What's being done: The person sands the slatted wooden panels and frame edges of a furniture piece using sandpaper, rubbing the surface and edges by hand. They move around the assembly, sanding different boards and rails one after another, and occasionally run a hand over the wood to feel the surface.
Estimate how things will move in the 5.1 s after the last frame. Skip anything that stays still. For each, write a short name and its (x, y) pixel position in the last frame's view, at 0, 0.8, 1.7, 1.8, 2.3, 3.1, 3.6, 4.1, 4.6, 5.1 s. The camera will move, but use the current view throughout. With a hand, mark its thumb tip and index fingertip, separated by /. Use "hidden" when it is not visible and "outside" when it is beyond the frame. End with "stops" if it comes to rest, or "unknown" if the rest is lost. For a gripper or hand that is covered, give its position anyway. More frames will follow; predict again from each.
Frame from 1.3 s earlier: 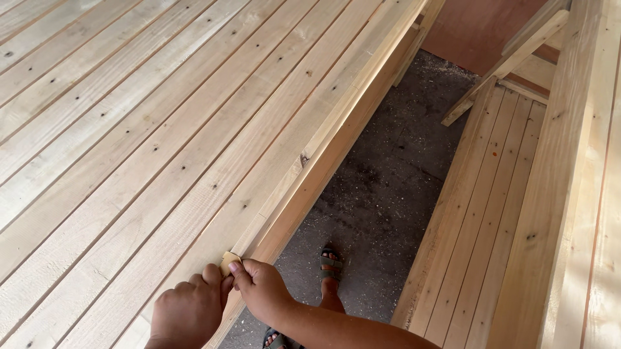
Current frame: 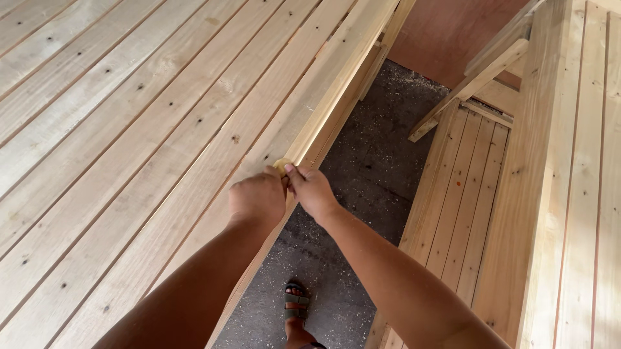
small yellow piece of sandpaper: (281, 167) (178, 331) (321, 104) (331, 89) (374, 31) outside outside (361, 38) outside outside
left hand: (278, 185)/(266, 187) (182, 340)/outside (321, 120)/(308, 122) (331, 105)/(319, 106) (379, 39)/(366, 43) outside outside (364, 47)/(351, 50) (394, 1)/(383, 11) outside
right hand: (287, 165)/(284, 185) (180, 335)/outside (328, 101)/(323, 118) (337, 86)/(333, 104) (382, 25)/(378, 41) outside outside (366, 36)/(361, 50) outside/(390, 12) outside

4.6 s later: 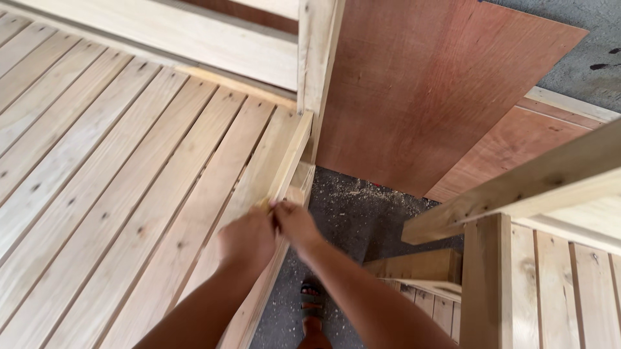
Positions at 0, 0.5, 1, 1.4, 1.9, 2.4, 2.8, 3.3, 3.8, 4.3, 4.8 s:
small yellow piece of sandpaper: (265, 205) (297, 137) (238, 261) (258, 219) (301, 131) (254, 227) (236, 271) (292, 154) (284, 165) (232, 278) (282, 179)
left hand: (270, 217)/(259, 227) (300, 149)/(293, 157) (245, 277)/(227, 286) (264, 233)/(251, 244) (306, 141)/(294, 148) (258, 242)/(247, 254) (243, 285)/(225, 296) (299, 169)/(285, 171) (287, 175)/(279, 182) (236, 298)/(218, 308) (286, 193)/(275, 197)
right hand: (273, 202)/(272, 223) (304, 133)/(301, 152) (246, 259)/(242, 282) (267, 219)/(262, 240) (308, 127)/(305, 145) (263, 228)/(262, 250) (242, 266)/(236, 285) (298, 148)/(296, 168) (291, 163)/(291, 181) (239, 276)/(234, 298) (288, 174)/(286, 194)

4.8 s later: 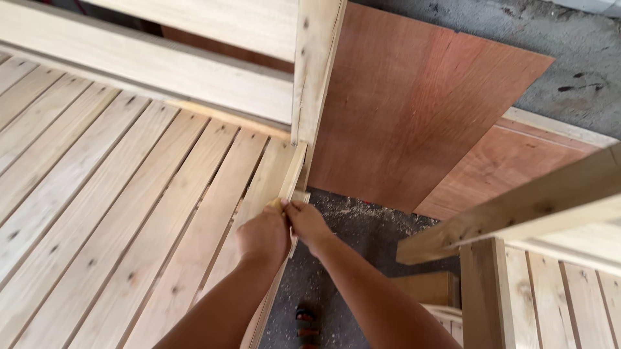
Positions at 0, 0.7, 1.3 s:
small yellow piece of sandpaper: (277, 205) (279, 193) (222, 323)
left hand: (281, 219)/(270, 224) (285, 205)/(274, 212) (230, 344)/outside
right hand: (283, 200)/(281, 220) (287, 189)/(287, 209) (228, 325)/(242, 347)

